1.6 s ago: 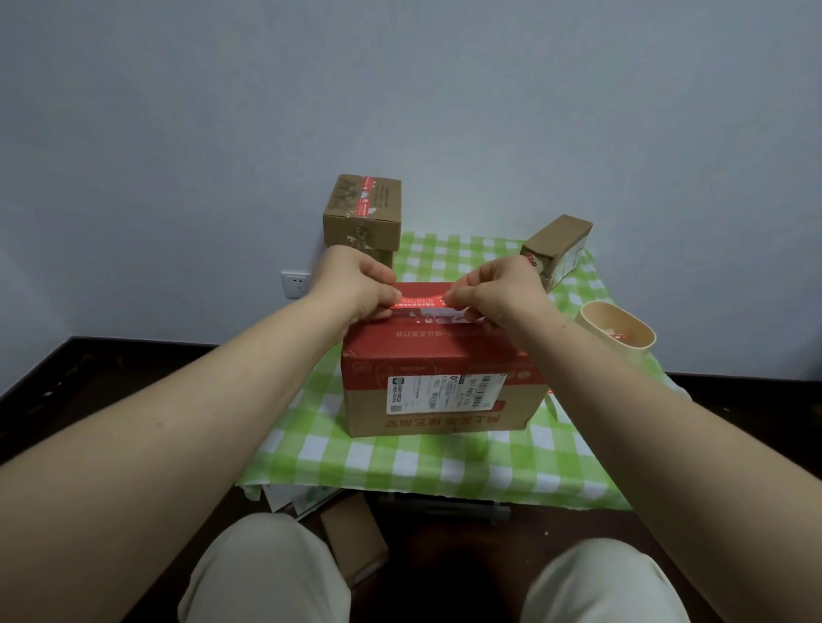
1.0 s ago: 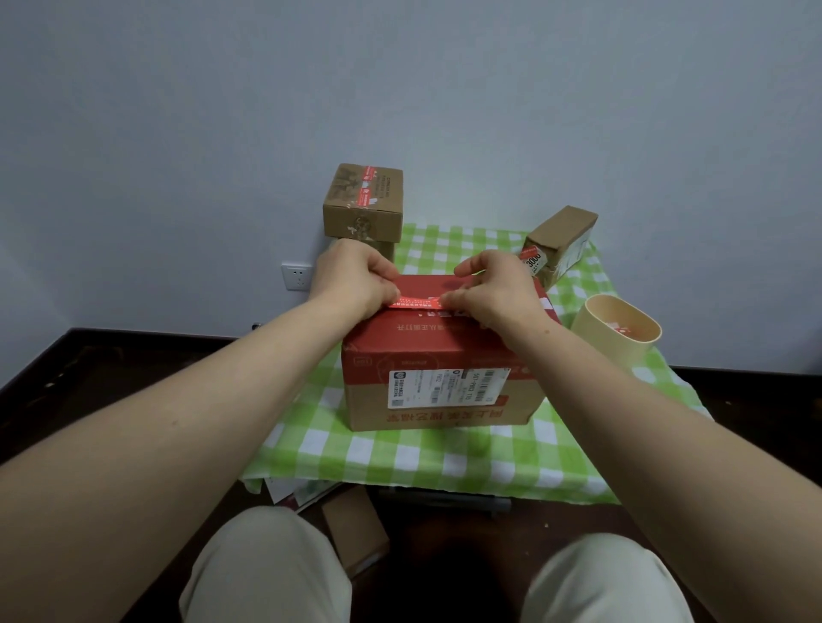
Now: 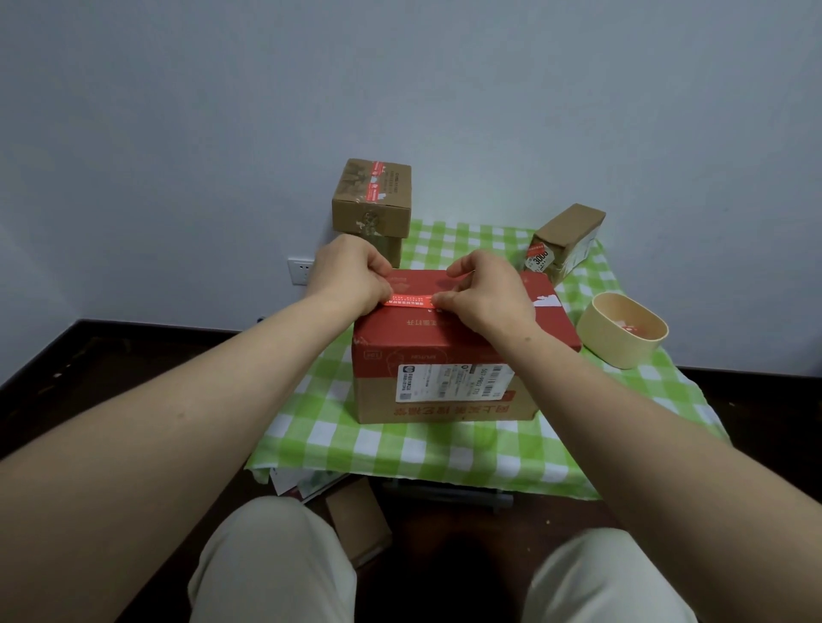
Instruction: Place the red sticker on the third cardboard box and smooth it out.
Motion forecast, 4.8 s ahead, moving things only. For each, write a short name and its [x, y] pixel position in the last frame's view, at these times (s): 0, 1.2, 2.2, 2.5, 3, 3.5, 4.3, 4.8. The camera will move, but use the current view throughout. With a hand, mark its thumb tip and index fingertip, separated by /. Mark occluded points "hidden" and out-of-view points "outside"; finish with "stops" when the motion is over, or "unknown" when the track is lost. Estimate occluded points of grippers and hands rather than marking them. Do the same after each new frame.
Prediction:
large red and brown cardboard box: [453, 349] [453, 349] [453, 349] [453, 349] [453, 349] [453, 349] [450, 302] [437, 365]
left hand: [391, 291]/[393, 273] [412, 372]/[405, 282] [424, 365]/[408, 262] [417, 375]/[408, 275] [414, 375]/[406, 276] [417, 376]/[407, 278] [372, 314]/[361, 282] [340, 325]/[366, 339]
right hand: [429, 293]/[448, 272] [468, 360]/[443, 284] [441, 355]/[444, 273] [447, 362]/[436, 282] [453, 361]/[437, 281] [432, 366]/[416, 286] [552, 266]/[544, 282] [550, 343]/[536, 357]

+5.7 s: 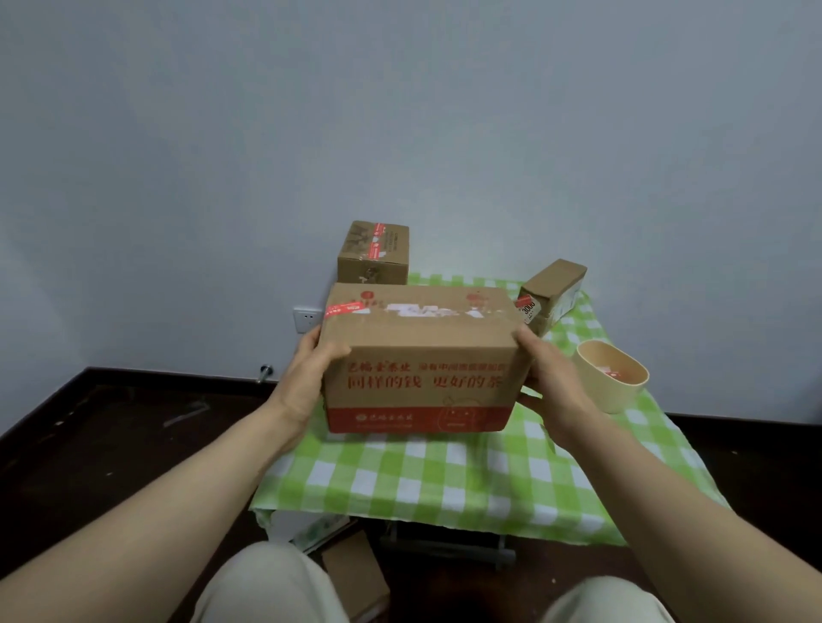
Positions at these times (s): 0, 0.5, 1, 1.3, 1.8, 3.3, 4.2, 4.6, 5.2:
large red and brown cardboard box: [423, 358] [445, 389] [442, 385] [421, 379] [427, 385] stops
red sticker: [343, 308] [343, 308] [343, 308] [343, 308] [343, 308] [464, 383] stops
left hand: [358, 344]/[351, 327] [378, 372]/[343, 348] [396, 366]/[377, 369] [411, 377]/[399, 386] [428, 354]/[447, 330] [425, 360]/[446, 344] [425, 360]/[447, 344] [425, 360]/[446, 343] [435, 362]/[446, 342]
right hand: [516, 328]/[508, 338] [531, 339]/[522, 337] [436, 379]/[450, 377] [461, 351]/[457, 335] [462, 345]/[454, 350] [457, 355]/[448, 365] [449, 361]/[444, 360] [449, 361]/[448, 357] [452, 357]/[453, 351]

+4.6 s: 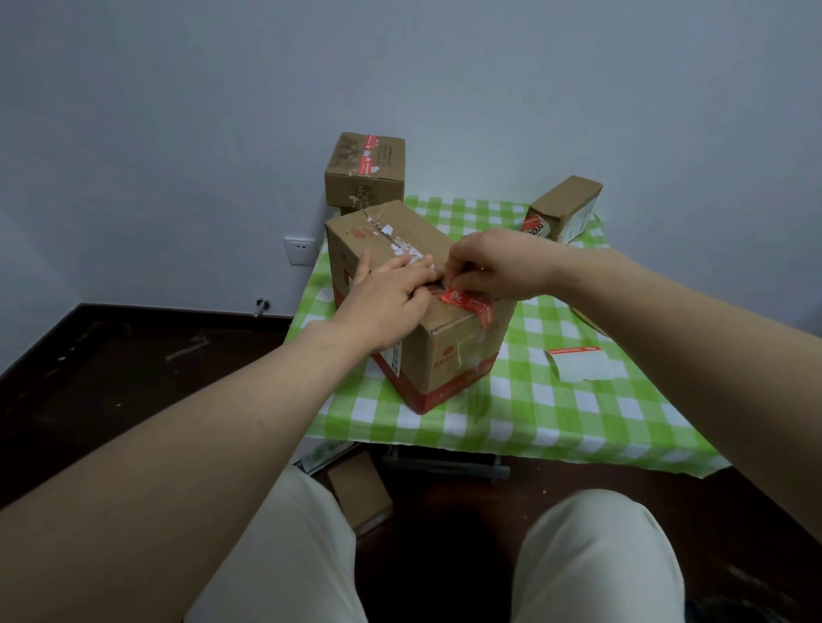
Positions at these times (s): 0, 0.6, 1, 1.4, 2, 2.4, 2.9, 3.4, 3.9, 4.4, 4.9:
red sticker: [467, 304] [469, 303] [471, 302] [471, 299] [470, 298] [476, 303] [480, 305] [490, 302] [501, 315] [504, 324] [509, 328]
left hand: [423, 281]/[446, 263] [434, 283]/[446, 262] [433, 284]/[447, 261] [432, 283]/[446, 263] [433, 283]/[446, 260] [434, 284]/[446, 261] [434, 284]/[447, 259] [477, 318]/[448, 265] stops
right hand: [449, 280]/[449, 277] [453, 276]/[454, 271] [457, 274]/[458, 271] [458, 266]/[458, 264] [484, 282]/[459, 250] [469, 294]/[460, 287] [474, 292]/[468, 285] [486, 302]/[480, 293] [493, 321]/[487, 311] [503, 330]/[495, 325] [511, 332]/[501, 326]

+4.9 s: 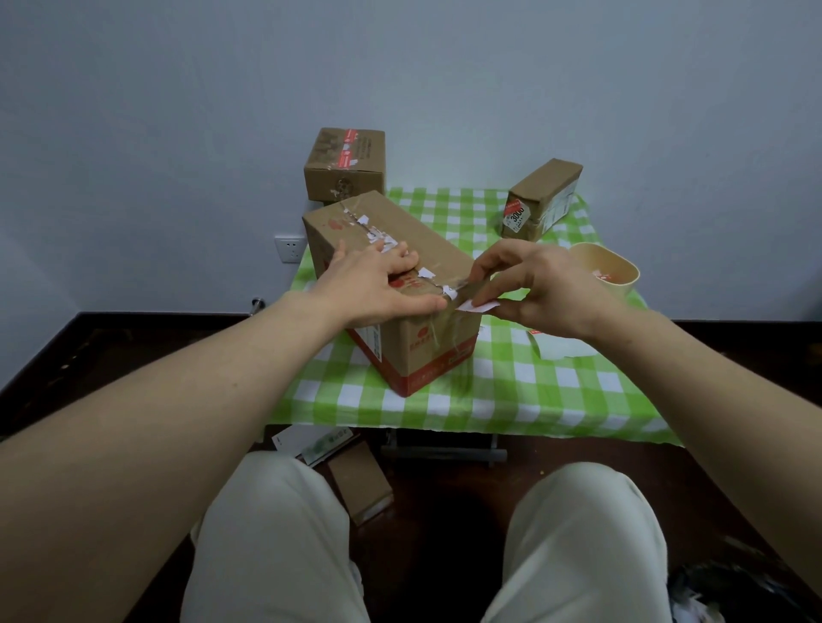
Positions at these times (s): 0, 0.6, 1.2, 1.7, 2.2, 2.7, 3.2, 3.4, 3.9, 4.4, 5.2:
red sticker: [478, 306] [513, 225] [522, 192] [460, 189] [457, 194] [465, 195] [429, 187] [405, 213] [393, 242] [391, 246] [393, 251]
left hand: [446, 299]/[421, 249] [351, 219]/[328, 217] [327, 239]/[317, 256] [442, 191]/[417, 167] [444, 190]/[440, 184] [451, 183]/[448, 178] [408, 190]/[405, 184] [382, 209]/[378, 215] [379, 240]/[363, 239] [371, 248]/[359, 243] [378, 250]/[354, 235]
right hand: [478, 309]/[471, 304] [441, 275]/[525, 221] [475, 249]/[509, 201] [469, 243]/[455, 202] [477, 254]/[459, 206] [500, 230]/[481, 201] [453, 183]/[458, 180] [427, 210]/[436, 207] [409, 240]/[422, 241] [414, 246]/[421, 245] [415, 248]/[434, 231]

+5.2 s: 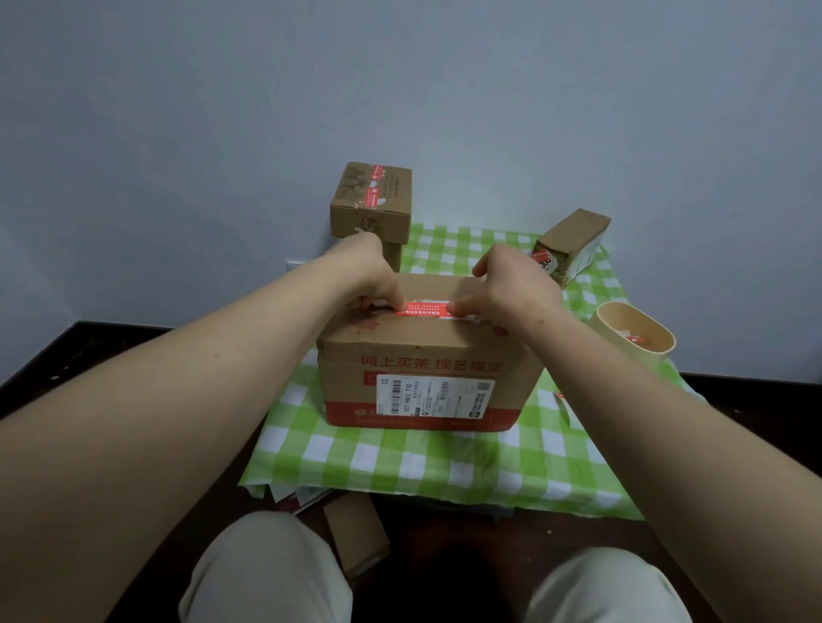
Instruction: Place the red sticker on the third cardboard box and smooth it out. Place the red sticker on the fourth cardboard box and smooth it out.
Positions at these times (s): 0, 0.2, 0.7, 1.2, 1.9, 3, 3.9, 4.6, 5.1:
large red and brown cardboard box: [426, 356] [426, 356] [426, 356] [426, 356] [426, 356] [429, 352] [470, 362] [476, 229] [446, 220]
red sticker: [426, 308] [453, 186] stops
left hand: [410, 306]/[385, 288] [395, 288]/[393, 278] [423, 366]/[432, 286] [431, 365]/[426, 271] [416, 378]/[412, 284] [362, 308]/[338, 323] [410, 242]/[417, 261] [372, 181]/[370, 195] [391, 169]/[391, 182]
right hand: [449, 306]/[471, 290] [479, 288]/[472, 283] [452, 365]/[439, 290] [463, 362]/[448, 283] [479, 371]/[462, 295] [500, 313]/[520, 314] [545, 388]/[567, 344] [458, 216]/[534, 222] [429, 196]/[500, 206]

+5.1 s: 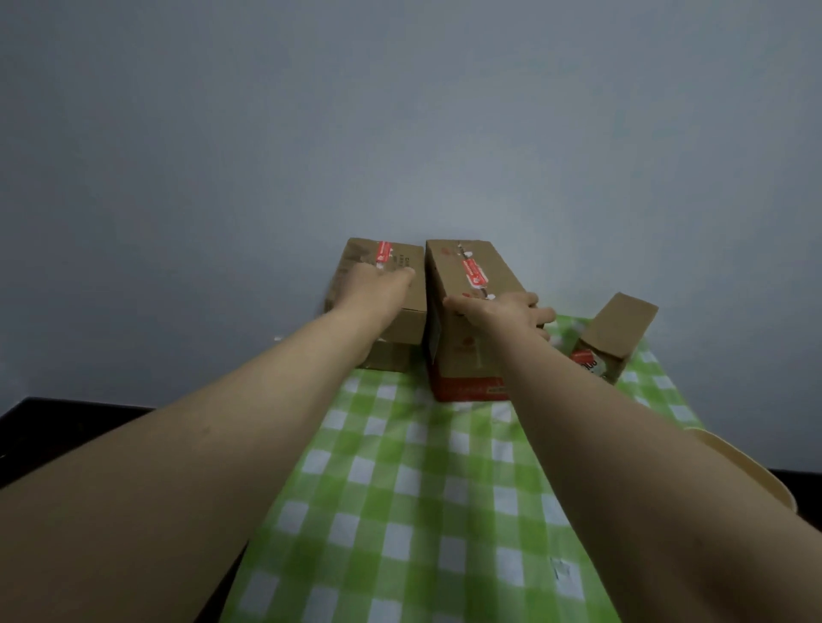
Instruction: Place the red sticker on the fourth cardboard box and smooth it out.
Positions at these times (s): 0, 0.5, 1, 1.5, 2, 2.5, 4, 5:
small narrow brown cardboard box: [614, 337] [610, 345] [617, 342] [745, 323] [591, 470] [438, 579] [436, 592] [436, 593]
left hand: [407, 266]/[407, 282] [575, 255]/[581, 289] [597, 271]/[601, 303] [685, 296]/[684, 340] [518, 511]/[533, 439] outside/[468, 558] outside/[504, 590] outside/[503, 584]
right hand: [452, 291]/[538, 300] [607, 328]/[636, 326] [606, 325]/[659, 329] outside [789, 544]/[736, 519] [539, 544]/[519, 564] outside outside

